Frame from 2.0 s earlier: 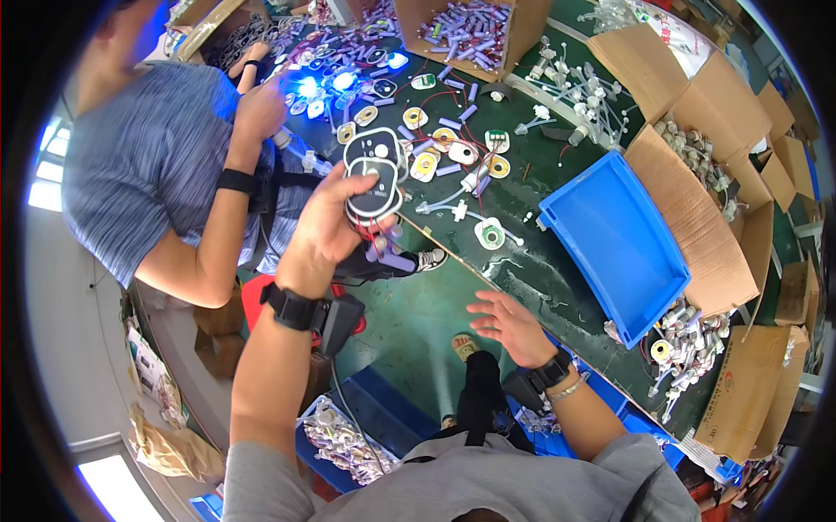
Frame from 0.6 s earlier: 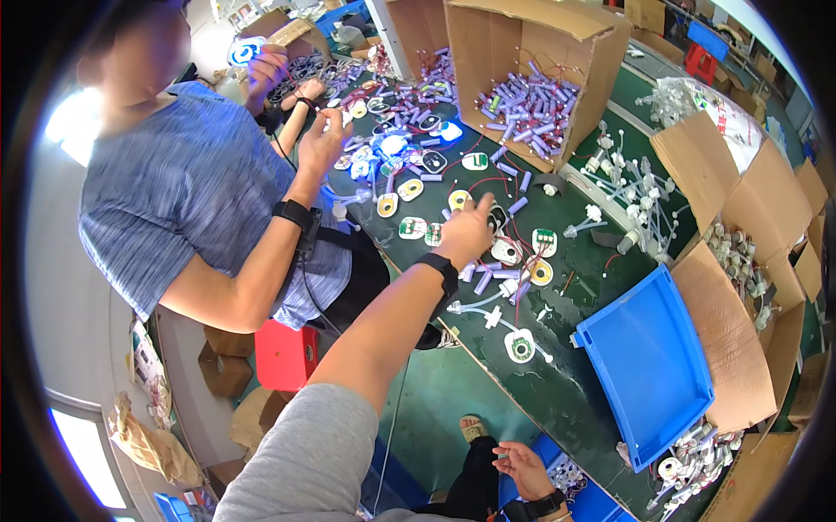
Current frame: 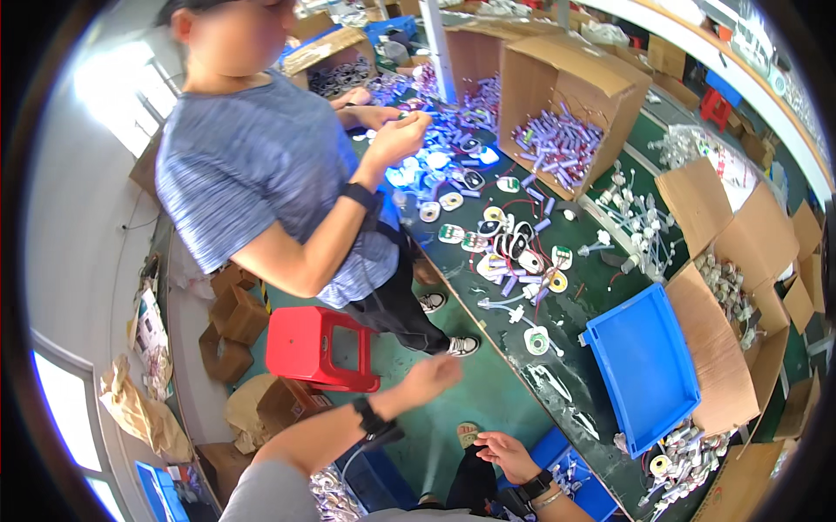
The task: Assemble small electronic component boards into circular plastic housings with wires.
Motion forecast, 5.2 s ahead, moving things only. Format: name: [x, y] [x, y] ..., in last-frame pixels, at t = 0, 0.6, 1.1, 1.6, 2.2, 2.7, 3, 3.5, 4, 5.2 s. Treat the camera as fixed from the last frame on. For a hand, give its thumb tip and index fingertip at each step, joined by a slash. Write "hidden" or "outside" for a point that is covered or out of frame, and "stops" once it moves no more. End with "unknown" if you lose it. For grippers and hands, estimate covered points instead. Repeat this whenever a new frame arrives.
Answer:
left hand: [457, 377]/[456, 365] outside outside outside [277, 412]/[280, 416] [282, 292]/[282, 297] [308, 240]/[305, 246] [328, 369]/[334, 377] [361, 492]/[361, 493] [352, 503]/[354, 503]
right hand: [490, 440]/[480, 436] [383, 504]/[381, 500] [425, 500]/[430, 490] [431, 307]/[432, 292] [427, 203]/[432, 194] [491, 187]/[509, 184] [494, 192]/[502, 187] [624, 198]/[616, 199] [528, 216]/[523, 219] [471, 220]/[454, 219]

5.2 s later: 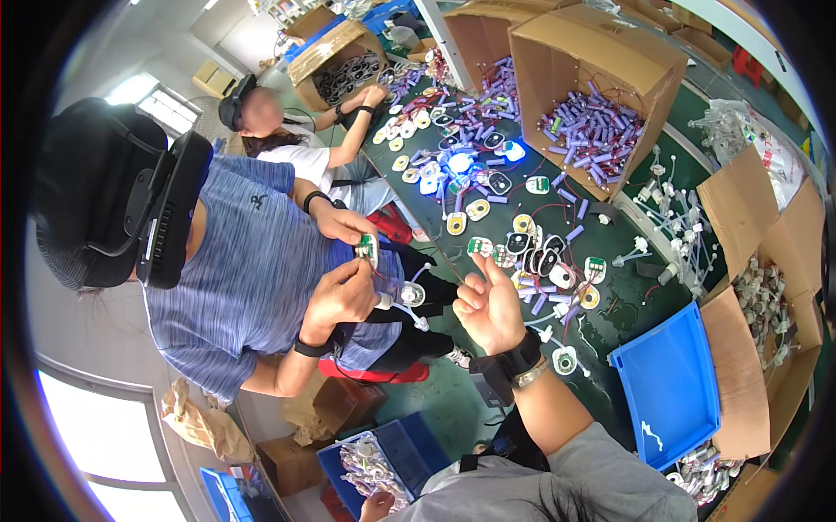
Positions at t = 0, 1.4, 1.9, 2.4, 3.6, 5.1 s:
left hand: [395, 496]/[397, 496] [398, 488]/[396, 486] [399, 484]/[398, 481] [403, 486]/[400, 483] outside outside
right hand: [490, 258]/[473, 255] [510, 305]/[495, 309] [492, 307]/[478, 314] [492, 312]/[479, 321] [509, 416]/[512, 412] outside

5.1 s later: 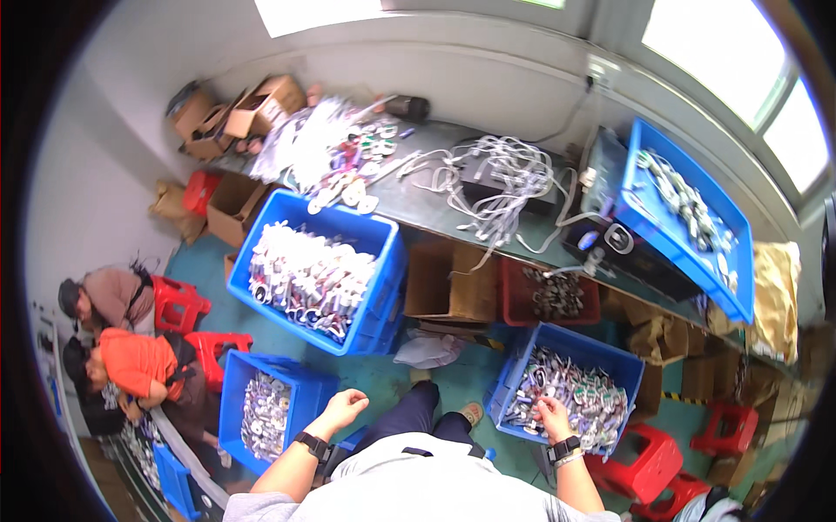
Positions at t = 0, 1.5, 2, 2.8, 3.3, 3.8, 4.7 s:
white housing with green circuit board: hidden [385, 127] [385, 127] [390, 136] [385, 88] [462, 113] hidden
left hand: [367, 402]/[364, 399] [365, 321]/[367, 324] [303, 149]/[310, 142] [390, 142]/[388, 133] [390, 95]/[385, 90] [458, 129]/[461, 104] [447, 170]/[444, 172]
right hand: [538, 403]/[536, 400] [519, 306]/[519, 307] [447, 198]/[442, 205] [440, 238]/[436, 244] [438, 224]/[435, 228] [452, 139]/[443, 142] [671, 173]/[676, 171]

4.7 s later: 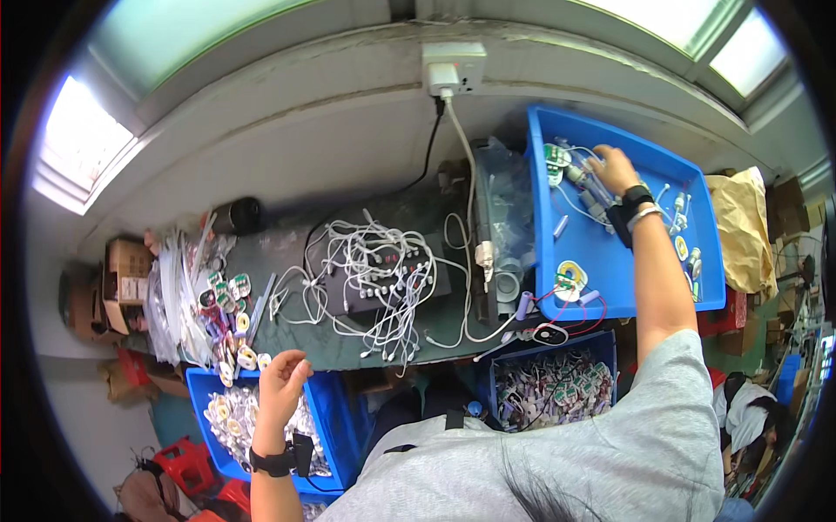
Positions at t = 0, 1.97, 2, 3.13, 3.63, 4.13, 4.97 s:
black-faced circuit board housing with wired pump and battery: hidden hidden hidden outside [200, 480] [234, 453] [237, 402]
left hand: [304, 363]/[303, 355] [254, 401]/[253, 397] [258, 414]/[258, 410] outside [217, 504]/[186, 472] [235, 459]/[238, 451] [218, 398]/[231, 392]
right hand: [592, 159]/[597, 150] [333, 270]/[321, 256] [334, 268]/[320, 253] [286, 343]/[278, 338] [230, 493]/[189, 478] [233, 449]/[240, 451] [322, 348]/[321, 342]

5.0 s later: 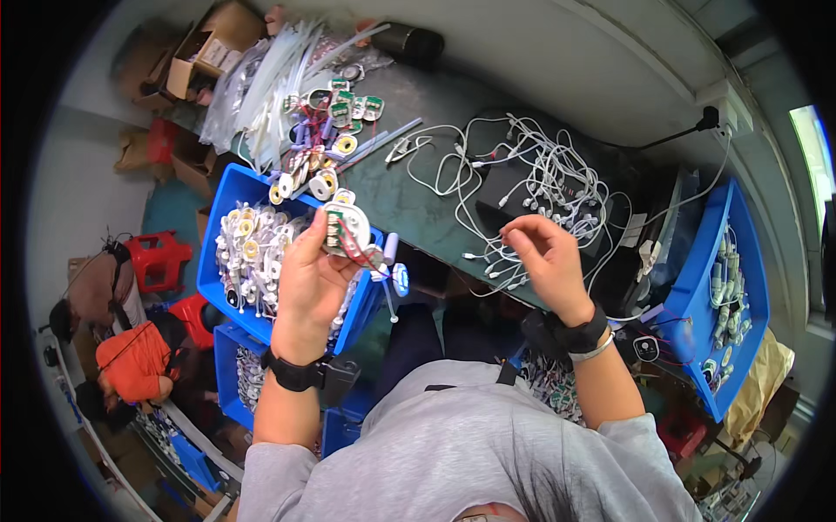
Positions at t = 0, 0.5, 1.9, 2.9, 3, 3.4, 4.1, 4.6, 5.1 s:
black-faced circuit board housing with wired pump and battery: [346, 231] [314, 209] [372, 229] hidden hidden hidden [478, 136] [488, 151] [496, 158]
white charging cable: hidden hidden hidden hidden hidden hidden [549, 139] [516, 144] [511, 152]
left hand: [320, 210]/[347, 214] [288, 196]/[301, 200] [356, 204]/[363, 207] [378, 209]/[381, 191] [373, 210]/[378, 189] [370, 194]/[375, 174] [475, 111]/[474, 117] [495, 142]/[493, 138] [501, 166]/[499, 150]
right hand: [512, 236]/[509, 228] [510, 165]/[511, 162] [577, 160]/[578, 160] [540, 137]/[539, 135] [541, 125]/[539, 120] [545, 103]/[552, 98] [553, 145]/[553, 135] [525, 149]/[522, 143] [522, 152]/[515, 146]

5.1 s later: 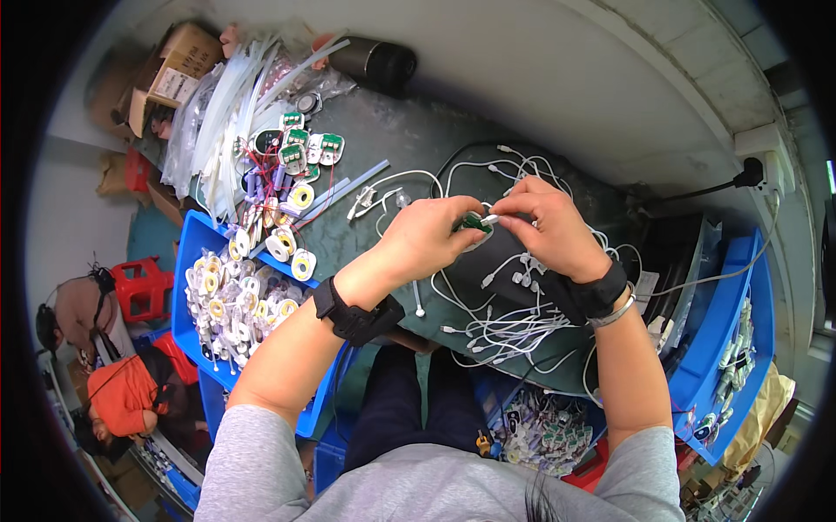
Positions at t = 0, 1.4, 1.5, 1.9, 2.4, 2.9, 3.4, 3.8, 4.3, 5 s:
black-faced circuit board housing with wired pump and battery: [473, 226] [473, 241] [469, 243] [472, 234] [471, 249] [477, 181] [524, 125] [526, 166] [535, 169] [535, 169]
white charging cable: [492, 219] [492, 234] [491, 234] [497, 218] [496, 235] [513, 174] [555, 139] [556, 164] stops
white circuit board housing with red wires: [330, 149] [330, 149] [330, 149] [330, 149] [330, 149] [330, 149] [330, 149] [330, 149] [337, 148] [211, 184]
left hand: [480, 238]/[478, 213] [475, 255]/[480, 229] [474, 255]/[480, 228] [477, 248]/[473, 229] [473, 262]/[477, 233] [461, 221]/[465, 191] [476, 117]/[482, 108] [476, 185]/[475, 154] [332, 151]/[325, 133] [197, 191]/[187, 181]
right hand: [508, 219]/[499, 211] [501, 235]/[497, 226] [500, 234]/[498, 227] [505, 220]/[503, 215] [504, 235]/[499, 231] [518, 175]/[510, 175] [564, 140]/[550, 137] [572, 164]/[571, 170] [590, 152]/[592, 149] [530, 216]/[534, 203]

